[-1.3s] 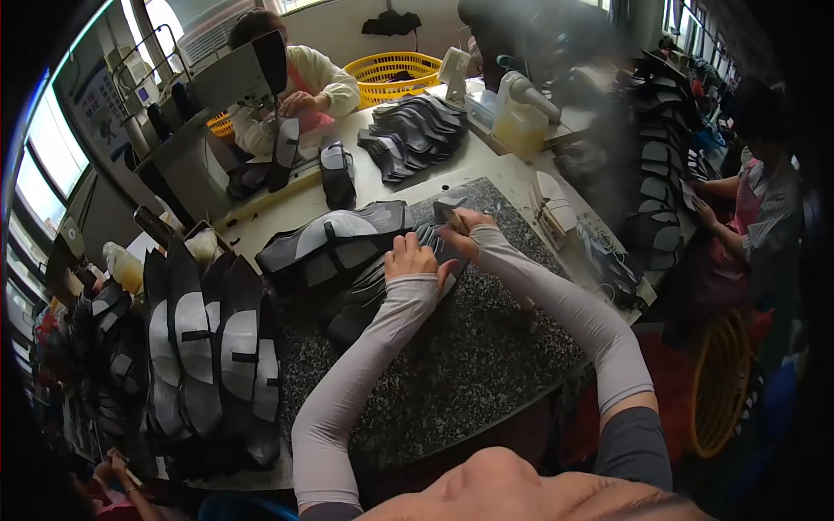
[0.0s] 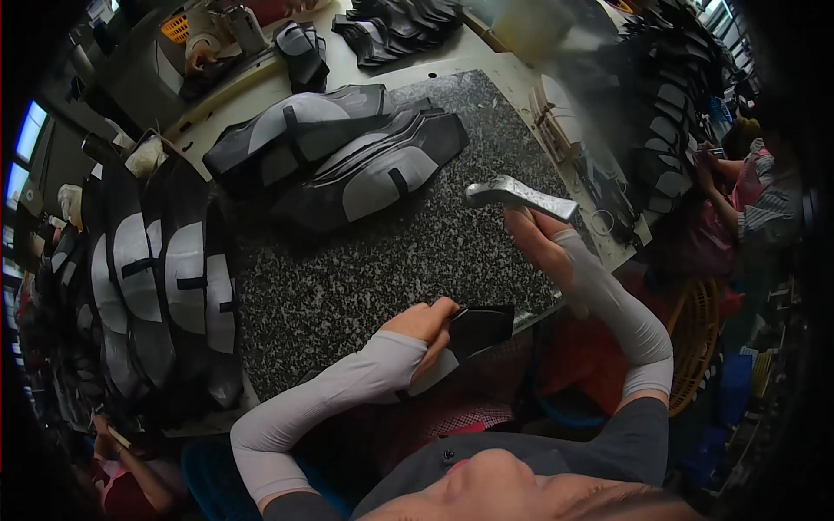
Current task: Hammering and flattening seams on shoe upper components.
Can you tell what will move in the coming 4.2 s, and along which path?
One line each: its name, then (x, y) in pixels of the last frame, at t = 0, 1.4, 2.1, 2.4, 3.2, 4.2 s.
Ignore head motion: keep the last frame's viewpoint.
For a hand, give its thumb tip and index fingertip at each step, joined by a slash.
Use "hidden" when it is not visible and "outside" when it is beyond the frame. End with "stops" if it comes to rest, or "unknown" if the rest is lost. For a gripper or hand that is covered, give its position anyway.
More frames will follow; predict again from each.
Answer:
metal hammer with wooden handle: (524, 208) (526, 302) (514, 325) (509, 329) (495, 335) (517, 301)
black and grey shoe upper: (459, 339) (447, 350) (446, 358) (449, 361) (446, 359) (459, 329)
left hand: (440, 333)/(448, 315) (453, 316)/(458, 303) (452, 324)/(455, 313) (450, 325)/(448, 325) (440, 346)/(444, 329) (455, 302)/(454, 293)
right hand: (501, 222)/(495, 218) (516, 308)/(517, 301) (506, 338)/(507, 320) (502, 341)/(504, 322) (494, 347)/(497, 331) (504, 315)/(510, 305)

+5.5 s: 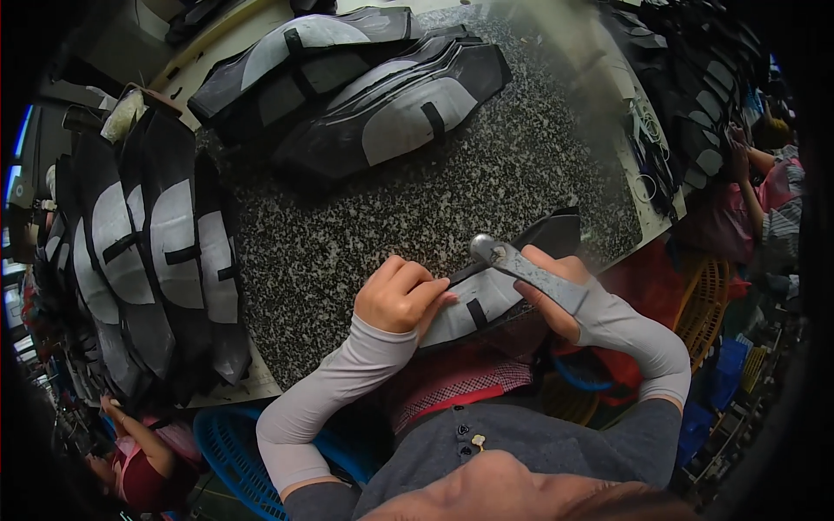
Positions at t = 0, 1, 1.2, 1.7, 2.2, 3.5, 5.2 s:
metal hammer with wooden handle: (532, 275) (514, 283) (493, 307) (535, 279) (507, 319) (491, 319) (620, 125)
black and grey shoe upper: (477, 300) (456, 315) (463, 313) (489, 296) (498, 291) (474, 292) (91, 284)
left hand: (448, 300)/(440, 283) (424, 311)/(422, 301) (422, 309)/(424, 301) (443, 305)/(442, 297) (437, 309)/(434, 299) (407, 336)/(399, 329) (147, 341)/(122, 322)
right hand: (516, 288)/(519, 277) (492, 304)/(489, 288) (485, 323)/(485, 308) (521, 300)/(516, 275) (499, 326)/(496, 312) (472, 341)/(479, 329) (616, 132)/(608, 128)

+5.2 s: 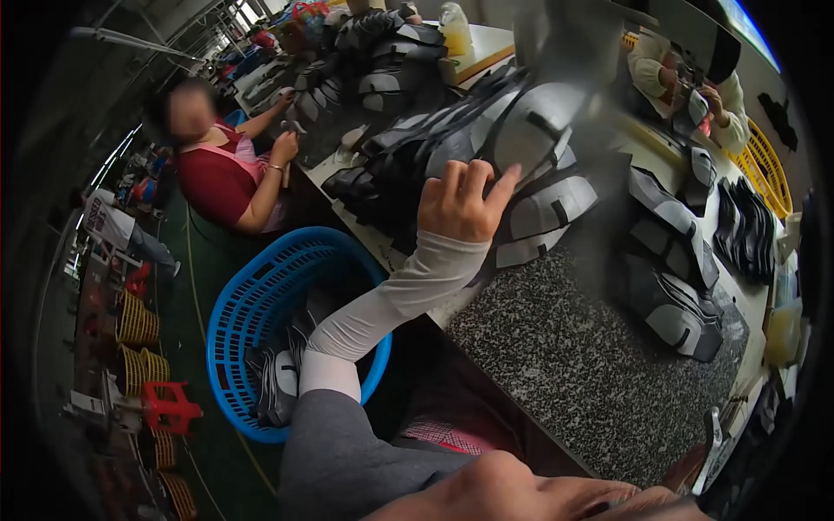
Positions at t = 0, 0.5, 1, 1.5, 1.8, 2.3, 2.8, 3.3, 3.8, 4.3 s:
metal hammer with wooden handle: (706, 449) (670, 402) (660, 389) (663, 413) (652, 417) (650, 411) (667, 420) stops
black and grey shoe upper: (524, 133) (506, 124) stops
pale bun in a plastic bag: (588, 100) (588, 100) (588, 100) (588, 100) (588, 100) (518, 77) (723, 320) (713, 416) (692, 415) (709, 407)
white lidded cup in a clear bag: hidden hidden hidden hidden hidden hidden (591, 113) (591, 113) (585, 111) (715, 143)
left hand: (485, 195)/(507, 171) (506, 214)/(500, 178) (561, 237)/(572, 196) (610, 61)/(597, 19) (589, 90)/(573, 52) (526, 103)/(532, 76) (694, 347)/(712, 324) (539, 95)/(546, 69) (547, 132)/(560, 106) (660, 153)/(677, 113)
right hand: (702, 449)/(701, 444) (662, 409)/(668, 405) (648, 399)/(657, 395) (653, 402)/(665, 393) (643, 408)/(653, 402) (647, 411)/(659, 403) (676, 321)/(730, 296) (724, 415)/(714, 404) (709, 417)/(725, 412) (706, 415)/(727, 406)

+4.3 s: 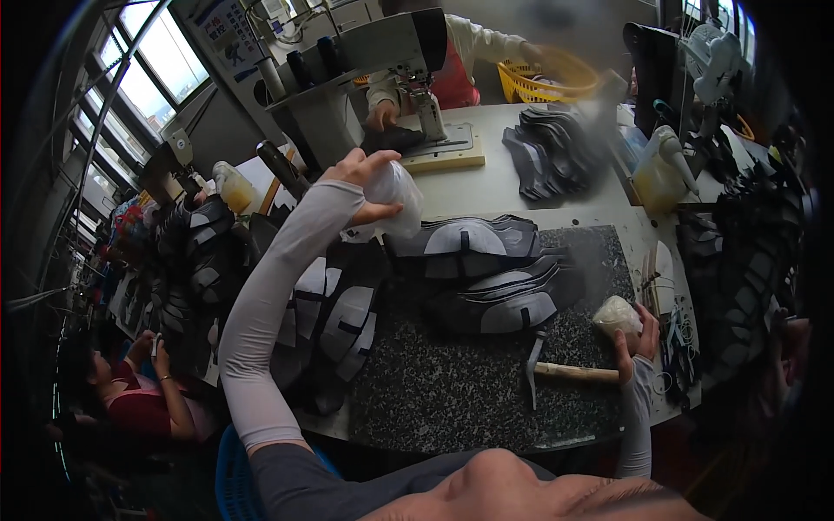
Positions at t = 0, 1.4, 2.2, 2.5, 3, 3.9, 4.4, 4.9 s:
white lidded cup in a clear bag: (394, 199) (453, 394) (461, 390) stops
translucent drinking straw: hidden (423, 391) (435, 478) (455, 473) (452, 455) (470, 439) (436, 438) (442, 431)
left hand: (390, 215)/(389, 162) (404, 386)/(405, 381) (402, 478)/(410, 474) (448, 480)/(447, 489) (450, 464)/(463, 467) (463, 462)/(483, 464) (432, 461)/(452, 466) (429, 467)/(452, 473)
right hand: (616, 333)/(633, 307) (452, 431)/(453, 430) (458, 470)/(473, 472) (564, 463)/(545, 473) (541, 475)/(543, 469) (481, 467)/(469, 450) (472, 470)/(469, 479) (485, 471)/(475, 479)

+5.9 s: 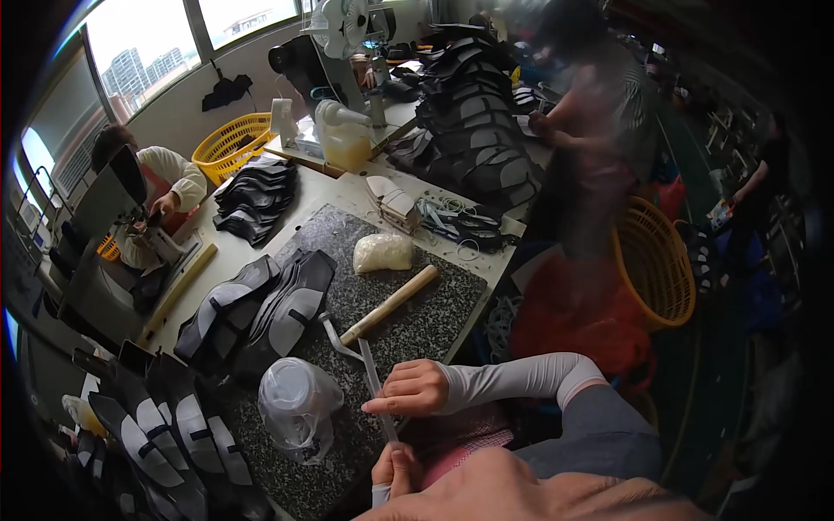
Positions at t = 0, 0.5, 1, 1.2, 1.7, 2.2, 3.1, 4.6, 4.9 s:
white lidded cup in a clear bag: (298, 404) (298, 404) (298, 404) (296, 395) (277, 402) (279, 389) (294, 394) (297, 396) (301, 399)
translucent drinking straw: (378, 391) (349, 389) (363, 348) (374, 340) (337, 412) (302, 314) (178, 402) (283, 345) (273, 385)
left hand: (391, 446)/(404, 448) (386, 448)/(393, 449) (288, 450)/(280, 440) (267, 417)/(263, 399) (267, 435)/(285, 415) (317, 422)/(261, 368) (340, 399)/(280, 361) (356, 393)/(285, 388) (358, 404)/(290, 386)
right hand: (386, 407)/(364, 406) (381, 418)/(374, 410) (359, 380)/(349, 371) (369, 364)/(369, 364) (354, 448)/(352, 453) (299, 303)/(295, 321) (208, 415)/(212, 405) (293, 385)/(288, 377) (262, 379)/(248, 367)

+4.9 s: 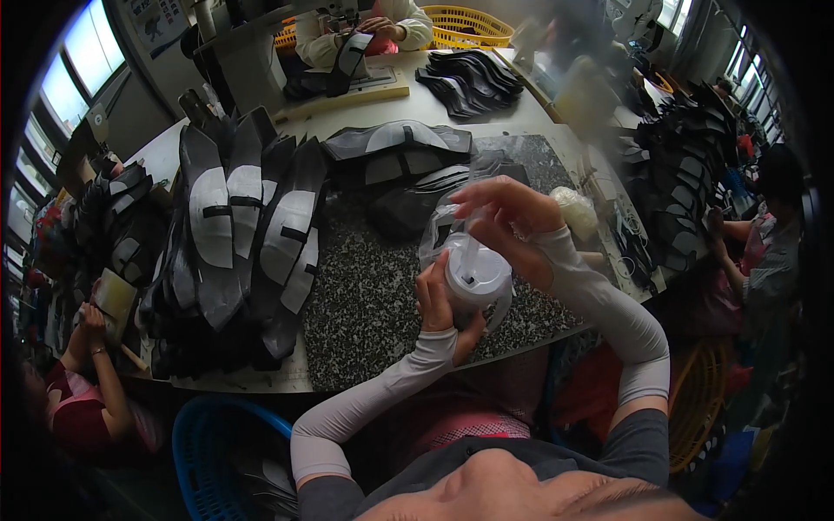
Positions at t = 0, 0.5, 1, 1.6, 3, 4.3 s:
translucent drinking straw: (472, 245) (480, 234) (477, 238) (470, 245) (479, 238) (463, 269)
left hand: (474, 315)/(440, 255) (448, 333)/(431, 260) (436, 314)/(416, 266) (447, 303)/(448, 252) (458, 224)/(467, 206) (429, 305)/(444, 222)
right hand: (469, 231)/(457, 211) (504, 195)/(476, 176) (501, 209)/(478, 201) (494, 230)/(474, 220) (502, 199)/(496, 182) (558, 261)/(566, 252)

